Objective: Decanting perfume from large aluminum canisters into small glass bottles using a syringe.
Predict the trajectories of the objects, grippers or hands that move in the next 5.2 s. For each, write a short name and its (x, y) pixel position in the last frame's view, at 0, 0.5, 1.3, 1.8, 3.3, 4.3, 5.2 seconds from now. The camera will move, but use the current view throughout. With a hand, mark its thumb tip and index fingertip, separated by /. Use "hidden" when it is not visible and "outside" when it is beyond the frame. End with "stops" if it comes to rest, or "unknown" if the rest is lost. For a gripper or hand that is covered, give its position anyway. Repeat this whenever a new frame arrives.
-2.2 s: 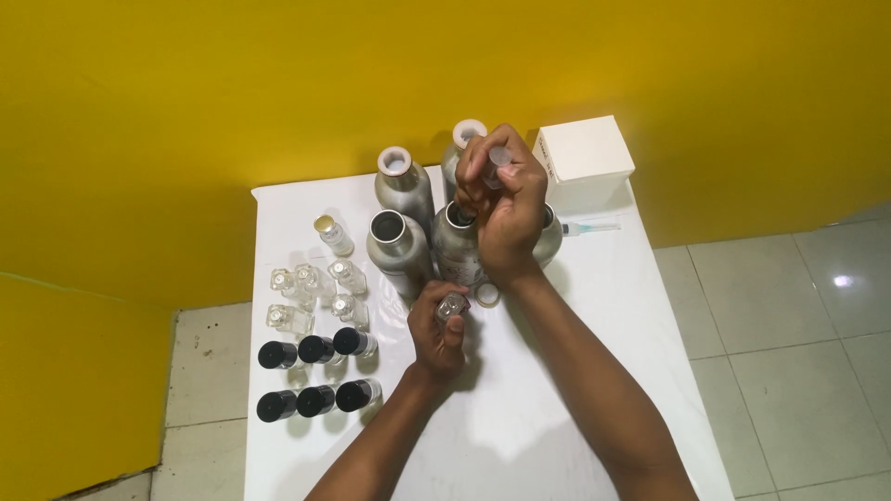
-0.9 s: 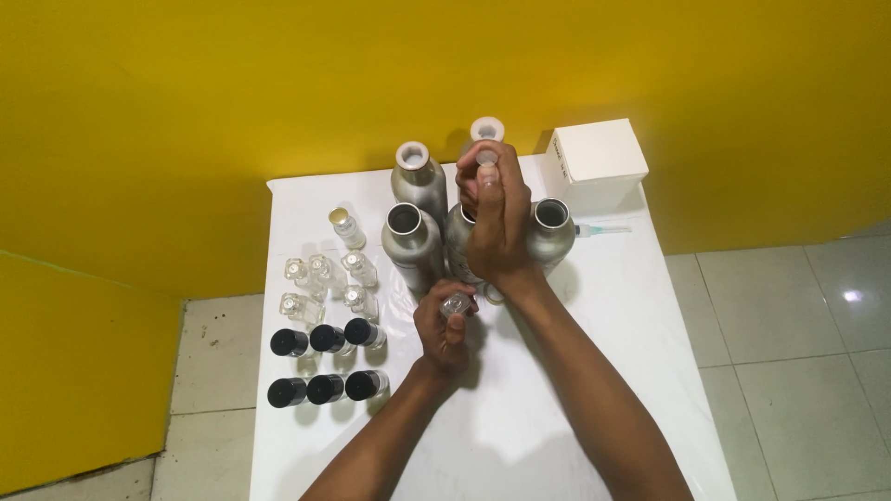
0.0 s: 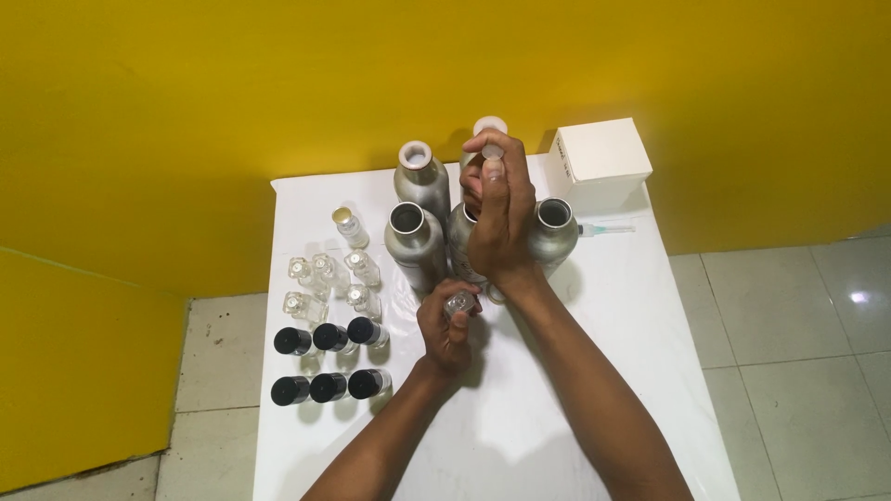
large plastic syringe with needle: (489, 164) (487, 170) (487, 164) (485, 164) (497, 166) (499, 185) (534, 181)
left hand: (459, 312)/(479, 289) (457, 309)/(477, 288) (458, 310)/(478, 289) (455, 307)/(475, 288) (448, 304)/(470, 286) (451, 316)/(467, 296) (481, 325)/(464, 298)
right hand: (495, 162)/(466, 149) (494, 166)/(455, 162) (494, 165)/(460, 151) (495, 160)/(458, 137) (520, 142)/(481, 117) (483, 187)/(520, 133) (507, 183)/(561, 137)

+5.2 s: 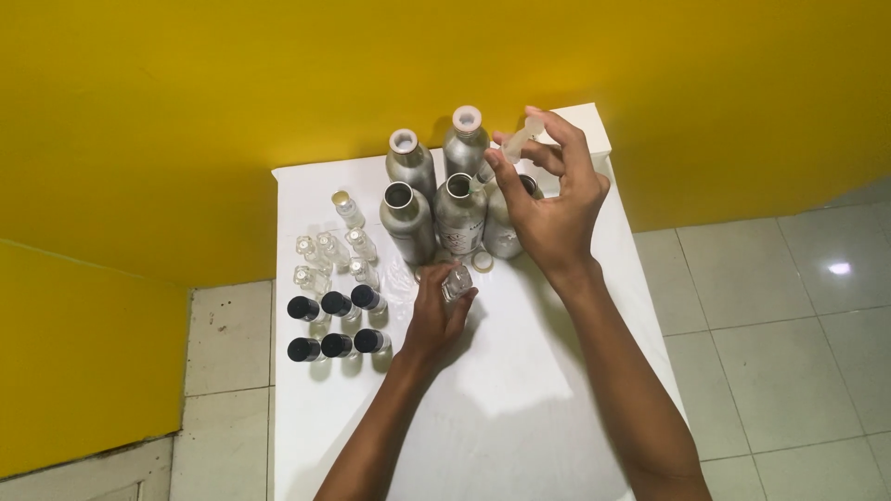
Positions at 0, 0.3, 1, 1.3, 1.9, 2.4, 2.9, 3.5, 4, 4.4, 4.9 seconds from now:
large plastic syringe with needle: (511, 147) (540, 189) (559, 282) (574, 296) (579, 277) (569, 190) (559, 183) (572, 185) (571, 188) (569, 186) (563, 179)
right hand: (489, 151)/(530, 110) (517, 189)/(543, 167) (574, 288)/(590, 268) (597, 299)/(611, 278) (652, 291)/(594, 294) (632, 204)/(579, 217) (609, 185)/(562, 203) (630, 188)/(583, 208) (622, 185)/(579, 208) (619, 180)/(579, 205) (613, 169)/(578, 199)

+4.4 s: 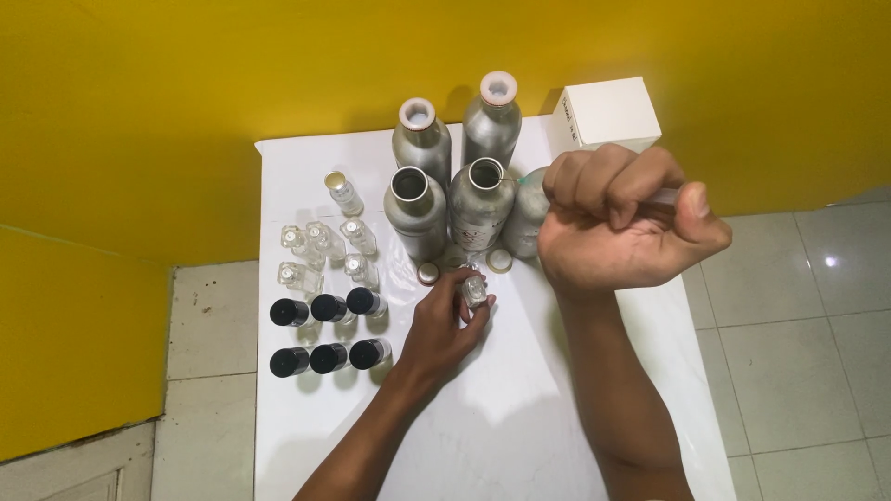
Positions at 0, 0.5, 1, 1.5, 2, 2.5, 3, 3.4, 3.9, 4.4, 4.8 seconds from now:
large plastic syringe with needle: (624, 195) (613, 183) (615, 185) (601, 177) (613, 189) (613, 188) (613, 182) (609, 180) (605, 182) (620, 186) (669, 224)
right hand: (699, 194)/(633, 219) (686, 176)/(629, 209) (692, 187)/(631, 214) (680, 171)/(624, 201) (692, 181)/(631, 212) (691, 187)/(629, 215) (694, 179)/(622, 209) (687, 168)/(618, 205) (683, 176)/(620, 209) (699, 182)/(627, 217) (802, 254)/(702, 270)

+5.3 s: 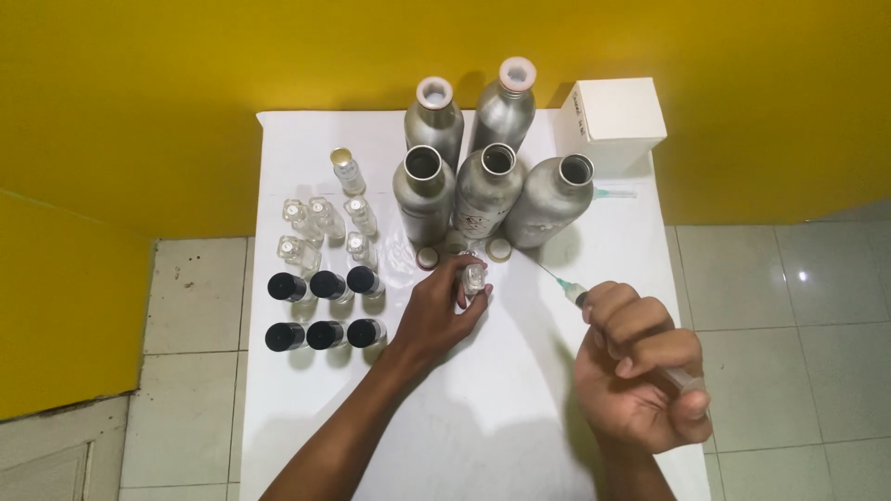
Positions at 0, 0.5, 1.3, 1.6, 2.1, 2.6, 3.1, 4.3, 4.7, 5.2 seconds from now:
large plastic syringe with needle: (633, 342) (598, 327) (567, 332) (562, 331) (560, 332) (558, 333) (558, 333) (556, 332) (557, 331) (565, 321)
right hand: (695, 392)/(629, 375) (684, 358)/(609, 364) (636, 348)/(585, 372) (628, 346)/(575, 370) (622, 347)/(572, 371) (622, 348)/(569, 375) (621, 345)/(567, 375) (621, 342)/(567, 372) (624, 342)/(568, 370) (639, 331)/(583, 356)

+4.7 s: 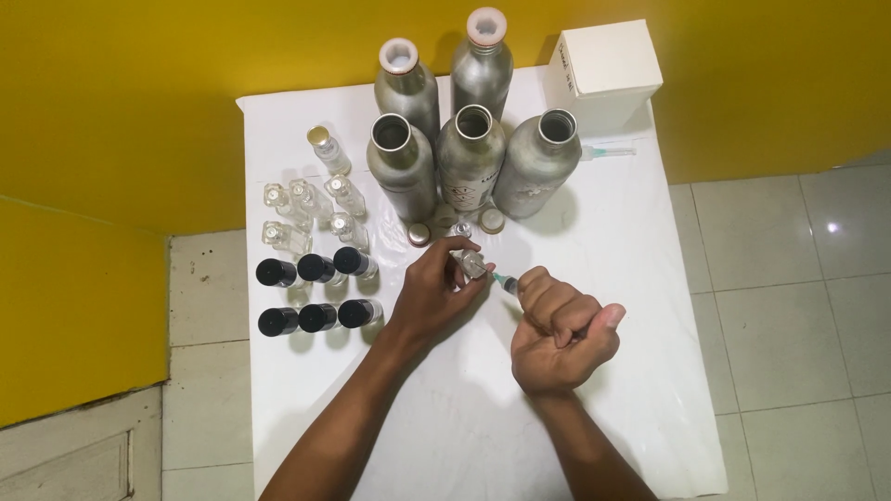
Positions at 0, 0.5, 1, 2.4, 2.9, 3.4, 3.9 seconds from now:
large plastic syringe with needle: (548, 303) (557, 293) (564, 291) (532, 264) (514, 264) stops
small clear glass bottle: (472, 264) (472, 265) (471, 264) (451, 261) (452, 257) (453, 255) (459, 256)
silver spray pump top: (461, 230) (461, 230) (461, 230) (461, 230) (468, 240) (474, 240) (489, 245)
left hand: (487, 274)/(478, 249) (484, 276)/(478, 248) (484, 275)/(478, 247) (468, 260)/(458, 242) (473, 262)/(459, 239) (471, 261)/(463, 235) (470, 267)/(470, 235)
right hand: (621, 311)/(564, 344) (638, 298)/(579, 327) (644, 303)/(587, 320) (484, 274)/(489, 271) (475, 264)/(478, 240) (474, 254)/(479, 240) (487, 245)/(496, 240)

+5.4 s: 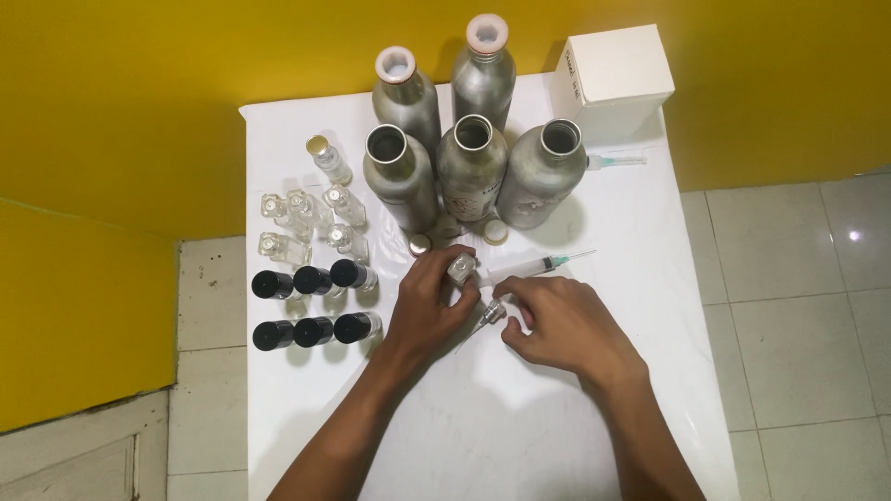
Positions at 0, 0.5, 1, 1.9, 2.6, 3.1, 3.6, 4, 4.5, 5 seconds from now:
small clear glass bottle: (461, 270) (462, 269) (462, 270) (464, 271) (456, 278) (470, 266) (474, 266) (484, 263) (484, 265) (478, 269)
silver spray pump top: (491, 313) (511, 301) (520, 284) (498, 286) (461, 269) (473, 257) (477, 254) (489, 248) (488, 249) (479, 253)
left hand: (468, 283)/(470, 256) (469, 283)/(469, 259) (468, 284)/(470, 257) (469, 285)/(475, 256) (476, 284)/(476, 264) (462, 250)/(475, 237) (468, 250)/(482, 240) (473, 250)/(479, 245) stops
right hand: (519, 324)/(503, 300) (523, 323)/(514, 293) (524, 273)/(514, 280) (502, 277)/(491, 276) (455, 276)/(459, 242) (459, 266)/(477, 232) (457, 273)/(487, 231) (466, 266)/(470, 277) (464, 272)/(505, 262) (458, 269)/(494, 241)

